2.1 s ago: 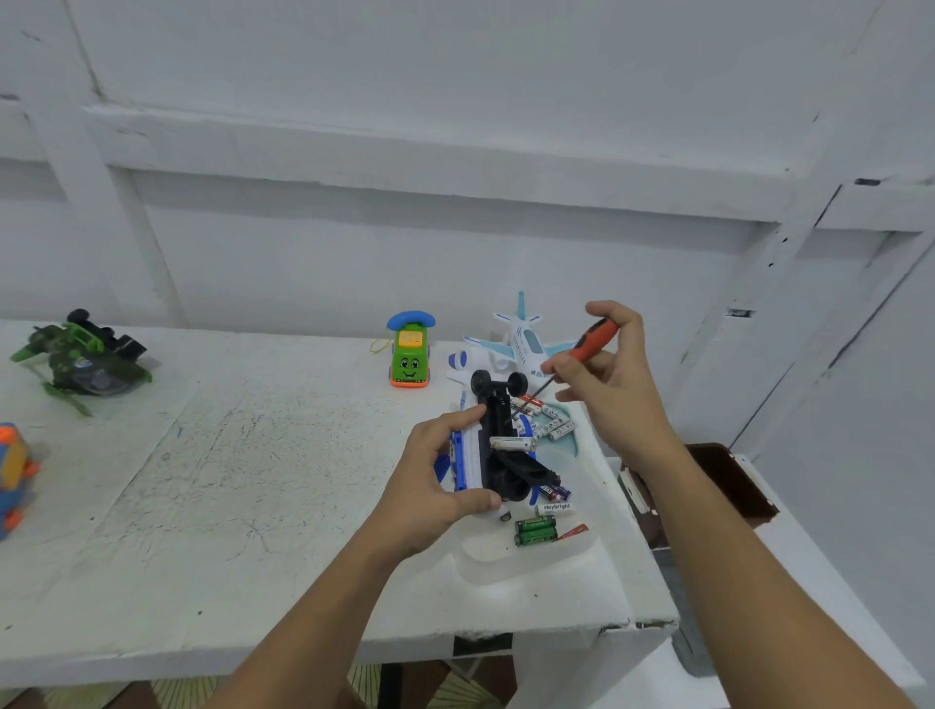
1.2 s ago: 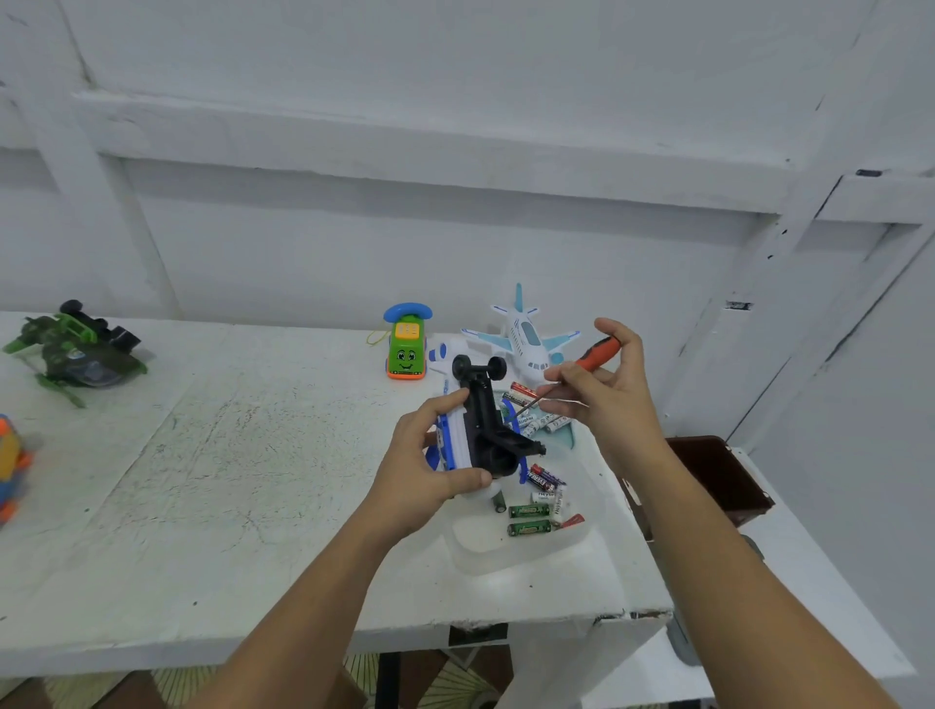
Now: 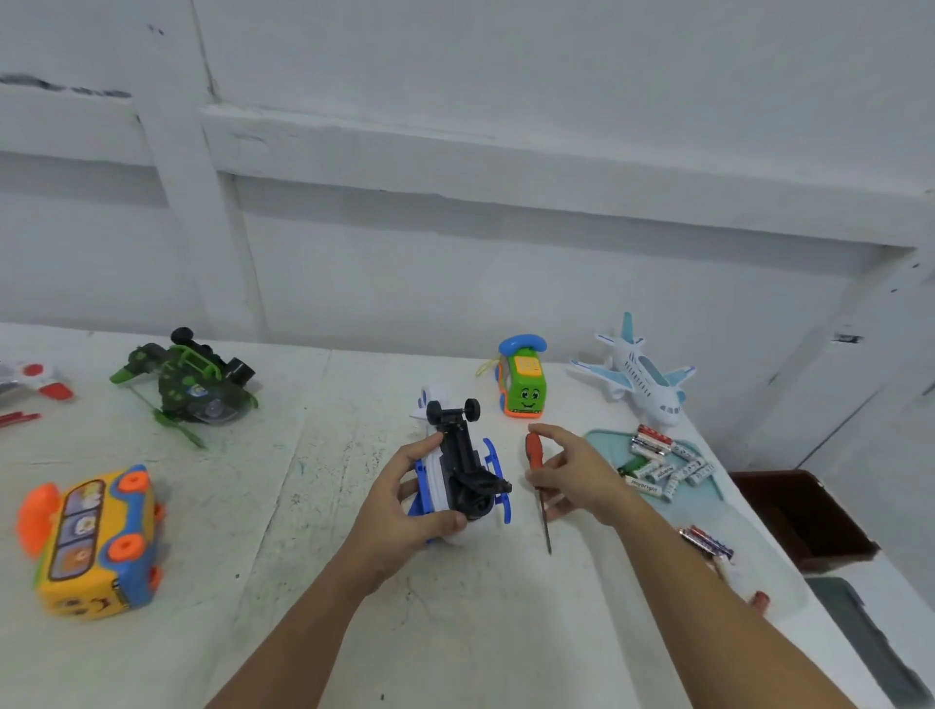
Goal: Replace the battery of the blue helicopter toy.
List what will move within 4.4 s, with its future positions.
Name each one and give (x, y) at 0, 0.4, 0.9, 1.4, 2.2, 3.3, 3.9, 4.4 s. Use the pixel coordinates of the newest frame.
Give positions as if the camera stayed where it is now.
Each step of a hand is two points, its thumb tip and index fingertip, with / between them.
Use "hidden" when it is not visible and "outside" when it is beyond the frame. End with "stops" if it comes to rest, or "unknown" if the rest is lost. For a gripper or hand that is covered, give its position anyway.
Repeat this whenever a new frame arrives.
blue and white toy helicopter: (459, 471) (451, 471) (451, 472) (451, 474) (451, 476) (440, 479) (446, 479) (450, 480)
red-handled screwdriver: (536, 465) (482, 458) (522, 478) stops
white AA battery: hidden hidden hidden hidden (480, 441) hidden (449, 457) (450, 457)
right hand: (528, 479)/(527, 428) (514, 479)/(518, 438) (602, 462)/(601, 475) (606, 463)/(605, 472) (484, 453)/(473, 432) (450, 453)/(445, 434) (448, 455)/(444, 442) (449, 464)/(444, 444)

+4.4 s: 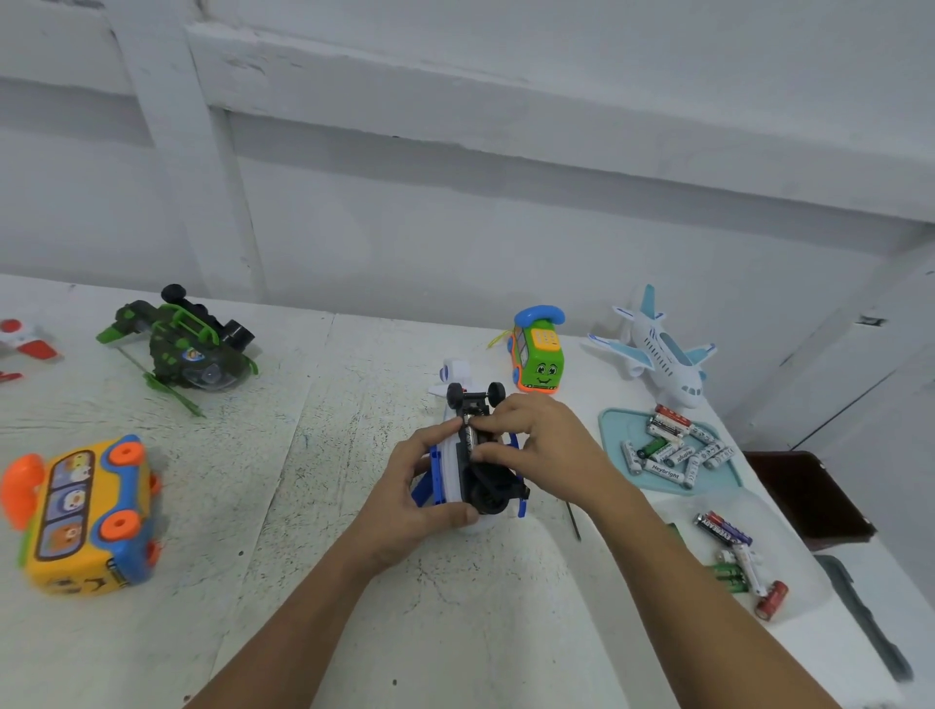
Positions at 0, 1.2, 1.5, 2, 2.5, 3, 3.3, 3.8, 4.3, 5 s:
white AA battery: hidden (526, 398) (507, 417) (476, 429) (470, 439) stops
white AA battery: hidden hidden hidden hidden hidden hidden hidden (636, 435) (517, 432) (486, 431)
right hand: (470, 445)/(463, 423) (530, 399)/(520, 393) (501, 426)/(501, 387) (470, 425)/(477, 411) (478, 428)/(458, 420) (536, 431)/(528, 416) (665, 457)/(651, 456) (628, 441)/(625, 438) (535, 431)/(525, 422) (476, 446)/(496, 442)

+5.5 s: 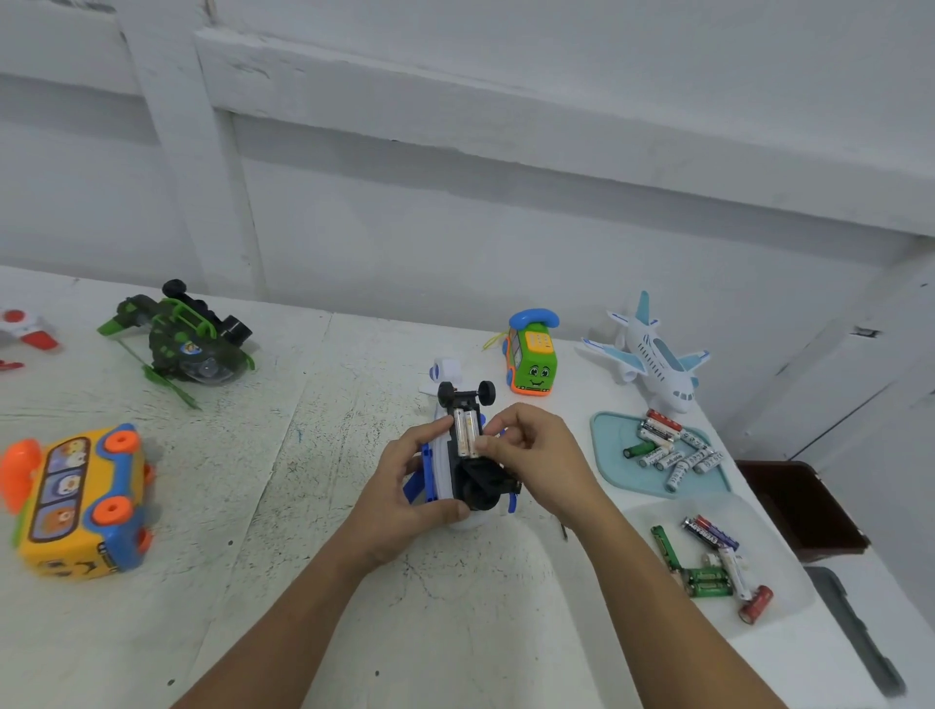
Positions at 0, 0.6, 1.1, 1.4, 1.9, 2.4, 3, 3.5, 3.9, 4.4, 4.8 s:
red-handled screwdriver: (564, 532) (564, 532) (564, 532) (564, 532) (542, 454) (567, 335) (556, 334) (533, 343) (521, 341) stops
right hand: (478, 440)/(484, 435) (477, 429)/(487, 439) (473, 427)/(487, 419) (477, 436)/(498, 433) (529, 446)/(534, 412) (562, 330)/(589, 293) (550, 330)/(585, 295) (508, 343)/(555, 313) (519, 347)/(520, 285) (513, 346)/(512, 289) (504, 347)/(500, 298)

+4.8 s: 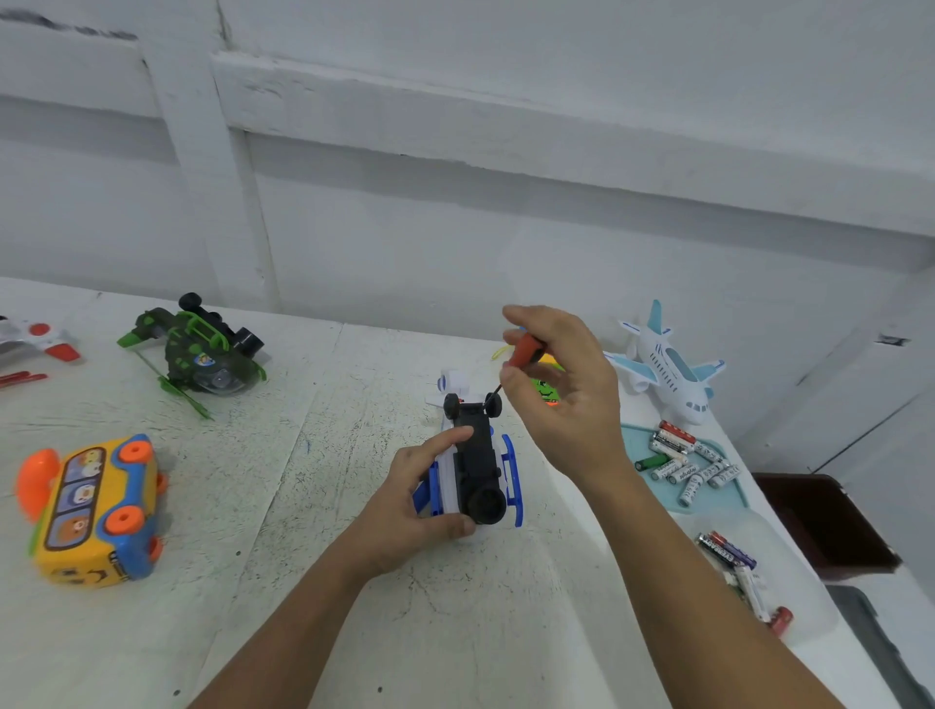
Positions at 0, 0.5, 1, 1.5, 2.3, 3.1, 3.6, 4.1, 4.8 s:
blue and white toy helicopter: (473, 465) (472, 465) (471, 465) (472, 466) (470, 436) (473, 376) (488, 363) (475, 362) (447, 352)
red-handled screwdriver: (520, 358) (556, 342) (572, 448) (558, 472) hidden hidden hidden (563, 487) (563, 487)
left hand: (477, 521)/(465, 430) (473, 525)/(464, 432) (471, 525)/(463, 433) (471, 526)/(463, 434) (482, 487)/(456, 398) (472, 425)/(458, 340) (477, 397)/(446, 338) (480, 396)/(442, 331) (448, 402)/(431, 337)
right hand: (507, 360)/(503, 311) (533, 342)/(569, 291) (556, 451)/(561, 414) (545, 485)/(542, 441) (489, 455)/(480, 418) (508, 405)/(508, 357) (505, 404)/(530, 333) (508, 399)/(510, 341) (457, 391)/(458, 325)

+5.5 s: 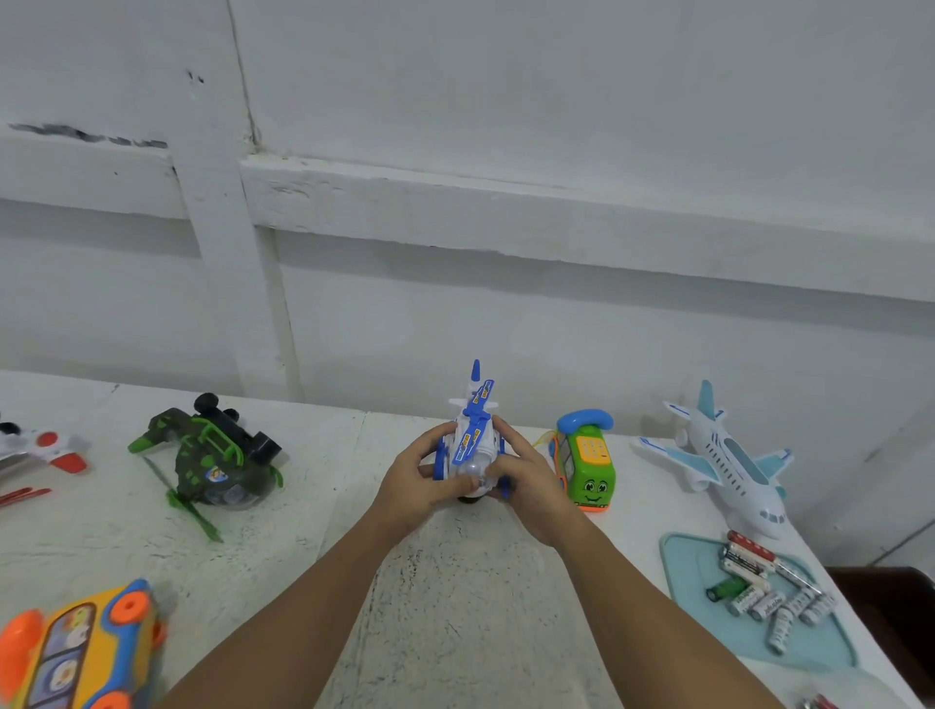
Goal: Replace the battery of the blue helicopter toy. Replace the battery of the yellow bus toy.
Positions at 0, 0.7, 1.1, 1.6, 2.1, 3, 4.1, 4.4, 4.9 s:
red-handled screwdriver: (627, 635) (627, 635) (627, 635) (627, 635) (627, 635) (597, 595) (601, 668) (601, 684) (599, 694)
yellow and blue toy bus: (80, 653) (80, 653) (80, 653) (105, 665) (355, 596) (496, 654) stops
left hand: (478, 483)/(462, 428) (440, 526)/(403, 464) (217, 635)/(206, 589) outside/(29, 673) (338, 633)/(306, 605) (485, 683)/(457, 586) stops
right hand: (484, 474)/(472, 420) (487, 511)/(513, 485) (299, 610)/(311, 570) (92, 695)/(65, 673) (372, 631)/(357, 555) (618, 632)/(606, 581) (598, 661)/(642, 609) (598, 670)/(643, 632) (602, 682)/(646, 643)

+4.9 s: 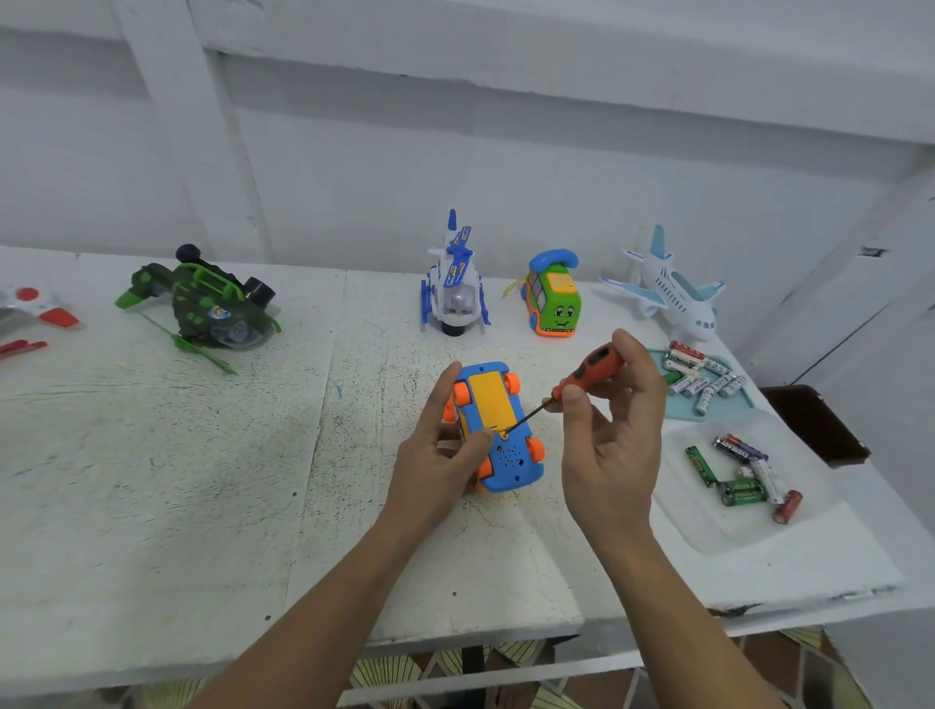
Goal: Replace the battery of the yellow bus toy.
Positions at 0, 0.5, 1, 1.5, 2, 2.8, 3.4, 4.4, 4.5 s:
red-handled screwdriver: (580, 379) (578, 386) (571, 397) (548, 404) (561, 393) (552, 381) (548, 346) (551, 328) (554, 329)
left hand: (486, 428)/(456, 363) (487, 427)/(455, 362) (487, 430)/(456, 365) (488, 428)/(456, 363) (487, 426)/(453, 364) (497, 424)/(458, 360) (500, 420)/(465, 366) (507, 410)/(476, 360) (506, 408)/(474, 359)
right hand: (580, 385)/(615, 331) (576, 391)/(614, 340) (547, 396)/(575, 367) (564, 385)/(562, 356) (593, 386)/(573, 340) (563, 377)/(553, 334) (569, 334)/(538, 282) (528, 350)/(535, 269) (527, 359)/(547, 269)

